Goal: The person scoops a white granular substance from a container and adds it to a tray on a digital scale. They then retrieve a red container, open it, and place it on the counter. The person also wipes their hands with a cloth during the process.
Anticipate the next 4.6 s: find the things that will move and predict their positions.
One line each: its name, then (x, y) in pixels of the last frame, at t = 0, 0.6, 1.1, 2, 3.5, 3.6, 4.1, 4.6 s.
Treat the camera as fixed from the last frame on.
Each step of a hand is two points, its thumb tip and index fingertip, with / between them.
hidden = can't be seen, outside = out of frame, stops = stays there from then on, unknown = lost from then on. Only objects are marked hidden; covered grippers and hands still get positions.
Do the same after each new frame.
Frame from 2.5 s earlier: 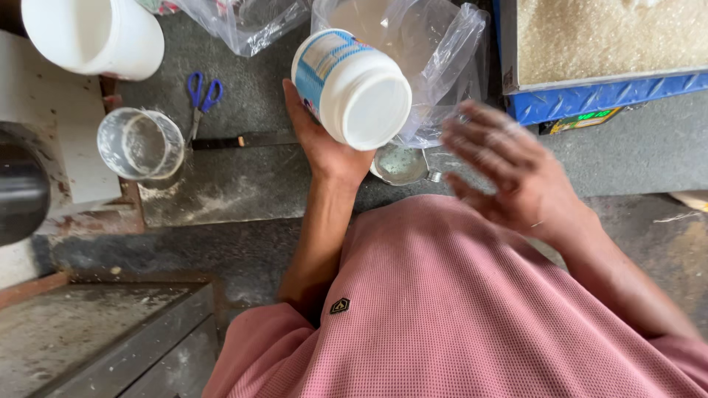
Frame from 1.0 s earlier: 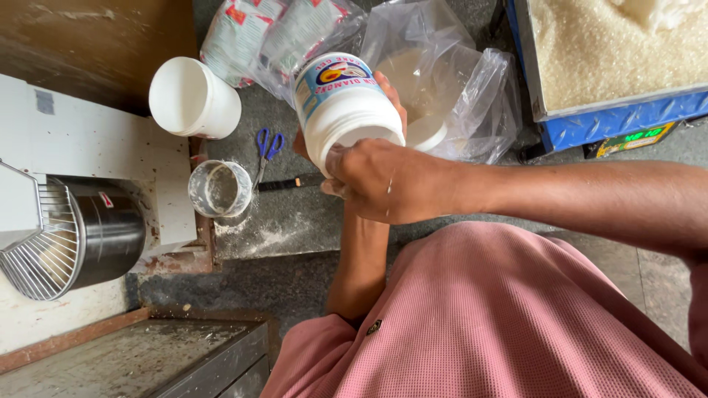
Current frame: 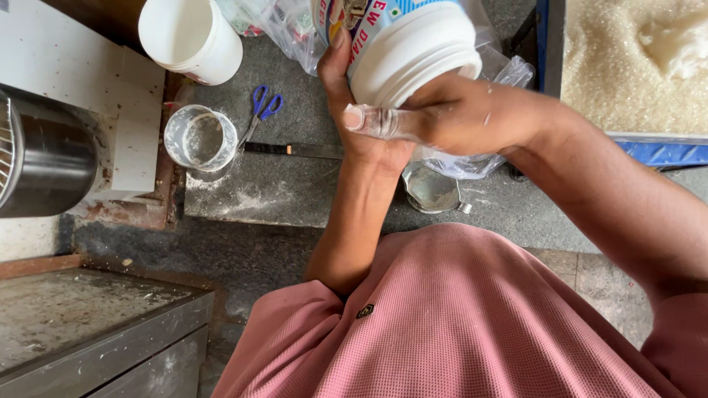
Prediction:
white cake gel jar with blue label: (400, 42) (427, 58) (465, 26) (475, 25) (355, 16) (363, 27) (323, 66) (329, 79)
left hand: (336, 49)/(381, 26) (400, 52)/outside (400, 37)/outside (414, 5)/outside (279, 9)/outside (289, 17)/outside (267, 46)/(307, 19) (287, 62)/(320, 50)
right hand: (379, 123)/(379, 127) (396, 157)/(389, 126) (412, 115)/(418, 104) (431, 69)/(420, 74) (527, 22)/(493, 66) (530, 33)/(502, 56) (591, 57)/(598, 49) outside

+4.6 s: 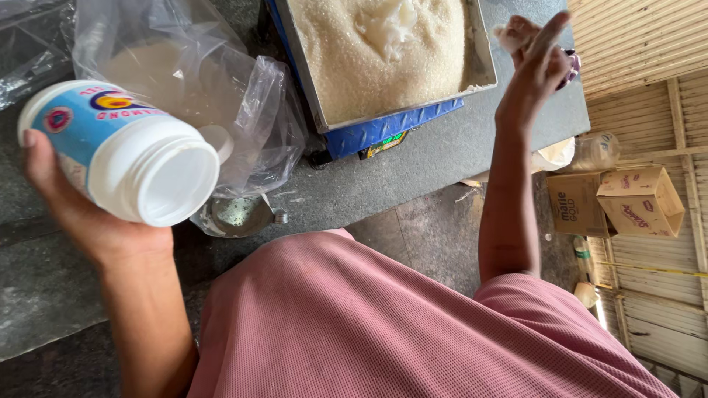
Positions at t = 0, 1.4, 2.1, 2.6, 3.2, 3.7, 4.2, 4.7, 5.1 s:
white cake gel jar with blue label: (120, 151) (165, 144) (187, 100) (195, 88) (197, 87) (201, 119) (202, 134) (199, 161) (185, 161)
left hand: (33, 154)/(84, 117) (83, 134)/(122, 103) (103, 55)/(153, 35) (113, 37)/(169, 19) (117, 38)/(168, 19) (124, 84)/(163, 57) (124, 108)/(159, 80) (124, 149)/(136, 123) (108, 149)/(118, 124)
right hand: (549, 31)/(517, 44) (550, 52)/(547, 64) (544, 52)/(547, 76) (535, 104)/(590, 66) (550, 100)/(565, 59) (548, 69)/(559, 39) (572, 14)/(575, 1) outside outside

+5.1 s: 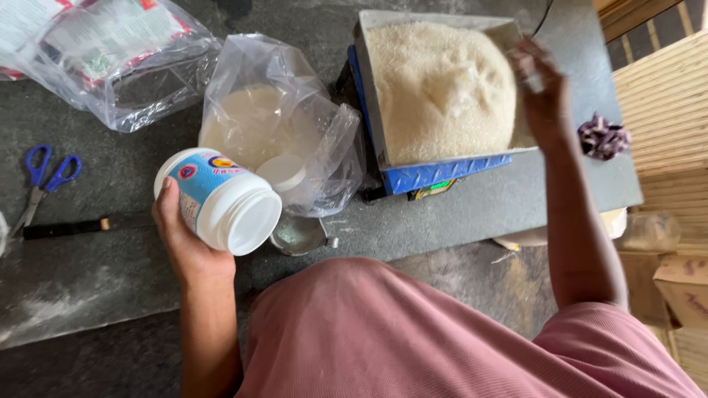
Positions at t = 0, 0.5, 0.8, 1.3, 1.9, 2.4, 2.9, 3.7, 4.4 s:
white cake gel jar with blue label: (217, 200) (236, 162) (243, 140) (249, 130) (242, 141) (245, 143) (234, 148) (253, 178) (302, 168)
left hand: (162, 185)/(173, 167) (185, 131)/(213, 115) (192, 106)/(225, 91) (200, 86)/(239, 77) (197, 101)/(235, 94) (199, 105)/(235, 98) (186, 112)/(219, 102) (198, 159)/(235, 141) (242, 177)/(289, 143)
right hand: (506, 64)/(508, 44) (515, 142)/(522, 116) (566, 149)/(549, 134) (575, 140)/(552, 135) (540, 138)/(527, 137) (534, 131)/(534, 122) (564, 102)/(560, 100) (499, 114)/(496, 110) (426, 168)/(423, 156)

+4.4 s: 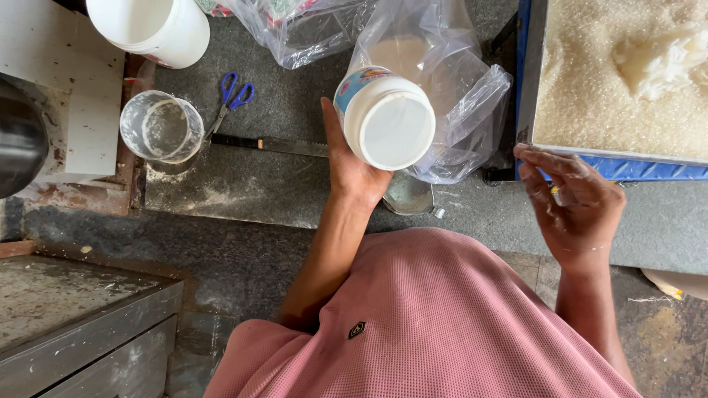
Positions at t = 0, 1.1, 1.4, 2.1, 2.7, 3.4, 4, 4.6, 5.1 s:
white cake gel jar with blue label: (383, 116) (372, 122) (398, 154) (375, 175) (377, 188) (389, 168) (386, 163) (394, 125) (383, 136)
left hand: (320, 103)/(381, 83) (315, 127)/(358, 108) (350, 154)/(356, 122) (364, 181)/(366, 129) (360, 157)/(373, 151) (374, 166)/(375, 126) (372, 172)/(371, 111) (352, 125)/(343, 71) (333, 156)/(337, 48)
right hand: (524, 172)/(527, 156) (476, 181)/(475, 137) (438, 191)/(429, 189) (400, 214)/(382, 208) (386, 213)/(370, 199) (395, 208)/(374, 154) (387, 199)/(371, 146) (369, 159)/(363, 119) (374, 184)/(372, 140)

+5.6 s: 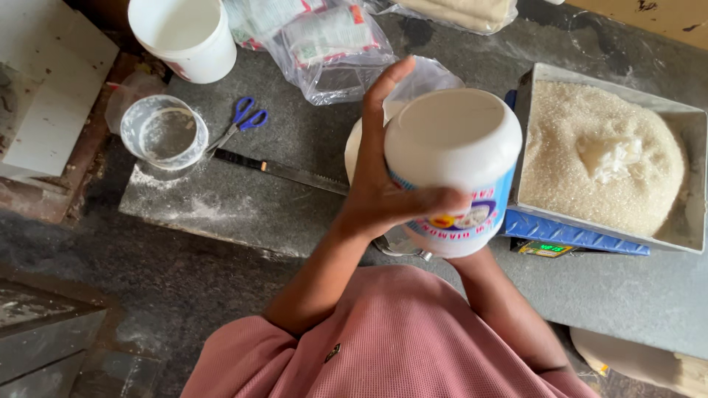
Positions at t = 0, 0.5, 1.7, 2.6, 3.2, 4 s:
white cake gel jar with blue label: (454, 169) (437, 150) (457, 149) (398, 81) (303, 152) (305, 158)
left hand: (454, 198)/(404, 61) (434, 163)/(410, 80) (427, 159)/(423, 81) (313, 66)/(322, 48) (259, 144)/(290, 151) (235, 170)/(248, 180)
right hand: (401, 205)/(407, 165) (402, 169)/(413, 130) (411, 168)/(425, 130) (394, 165)/(385, 132) (518, 200)/(515, 192) (665, 233)/(663, 233)

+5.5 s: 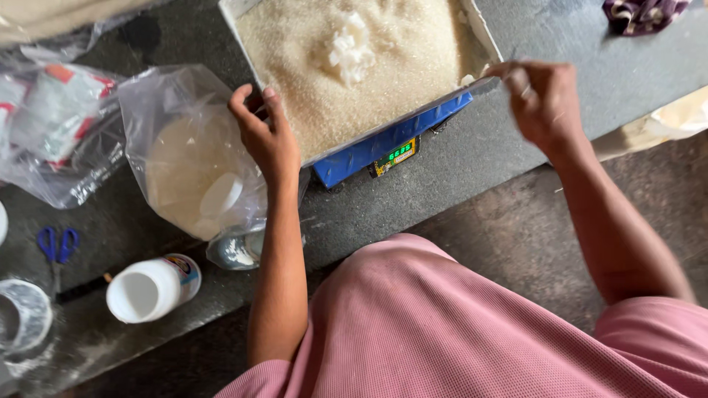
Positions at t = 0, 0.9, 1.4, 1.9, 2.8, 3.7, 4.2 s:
left hand: (270, 90)/(250, 84) (254, 109)/(238, 111) (253, 111)/(238, 114) (249, 110)/(236, 114) (254, 110)/(244, 120) (252, 115)/(255, 130) (242, 115)/(233, 127)
right hand: (514, 71)/(496, 72) (487, 7)/(481, 33) (486, 44)/(496, 25) (488, 21)/(474, 17) (444, 92)/(454, 46) (447, 47)/(449, 32) (422, 26)/(414, 19)

